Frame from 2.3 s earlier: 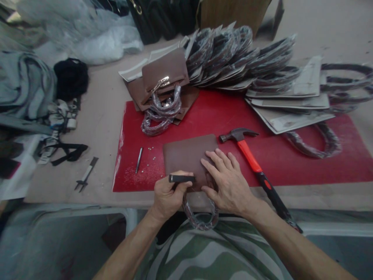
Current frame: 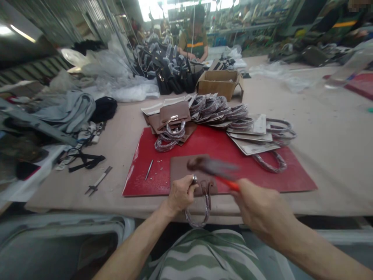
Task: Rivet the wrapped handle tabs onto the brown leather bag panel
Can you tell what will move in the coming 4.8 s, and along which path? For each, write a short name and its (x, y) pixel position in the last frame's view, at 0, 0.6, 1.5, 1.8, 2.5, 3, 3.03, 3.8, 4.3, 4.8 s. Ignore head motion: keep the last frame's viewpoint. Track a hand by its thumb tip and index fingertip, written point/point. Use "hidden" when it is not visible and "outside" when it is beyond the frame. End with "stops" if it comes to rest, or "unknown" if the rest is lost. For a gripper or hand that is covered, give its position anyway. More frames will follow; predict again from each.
flat black steel punch: (194, 180) (192, 181) (158, 161) (171, 167) (182, 176) (183, 175) (184, 175) (185, 176) (185, 175) (188, 174)
left hand: (194, 184)/(197, 183) (194, 184)/(197, 181) (162, 168)/(162, 168) (180, 173)/(178, 171) (189, 178)/(186, 174) (190, 181)/(189, 175) (190, 180)/(189, 175) (192, 179)/(190, 177) (192, 178)/(191, 177) (193, 179)/(193, 178)

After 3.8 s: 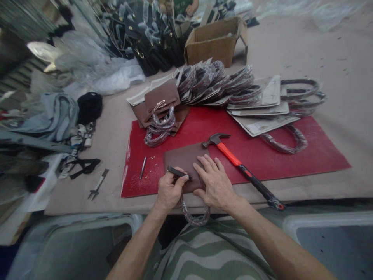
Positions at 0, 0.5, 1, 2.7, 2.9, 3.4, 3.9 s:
claw hammer with orange and black handle: (238, 164) (238, 164) (238, 164) hidden (245, 195) (241, 177) (237, 163)
flat black steel punch: (178, 173) (178, 172) (181, 171) (188, 176) (190, 178) (198, 163) (183, 169)
left hand: (186, 176)/(184, 173) (186, 175)/(185, 173) (187, 176)/(188, 174) (191, 179)/(191, 180) (191, 180)/(192, 180) (203, 177)/(197, 171) (189, 173)/(188, 171)

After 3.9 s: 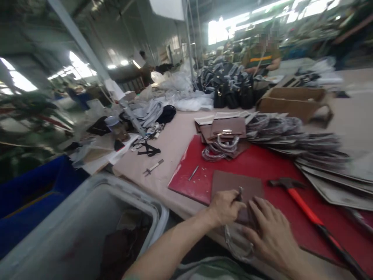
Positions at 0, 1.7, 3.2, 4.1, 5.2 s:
claw hammer with orange and black handle: (316, 221) (316, 221) (333, 229) outside (336, 231)
flat black steel punch: (238, 195) (210, 176) stops
thin silver hole punch: (193, 173) (196, 173) (239, 199) (244, 206) (245, 205)
left hand: (246, 202)/(243, 201) (191, 170)/(189, 171) (242, 202)/(243, 203) (245, 209)/(247, 212) (247, 210)/(247, 213)
right hand: (256, 224)/(257, 205) (263, 224)/(274, 216) (310, 231)/(317, 226) (334, 238)/(344, 260) (301, 227)/(304, 222)

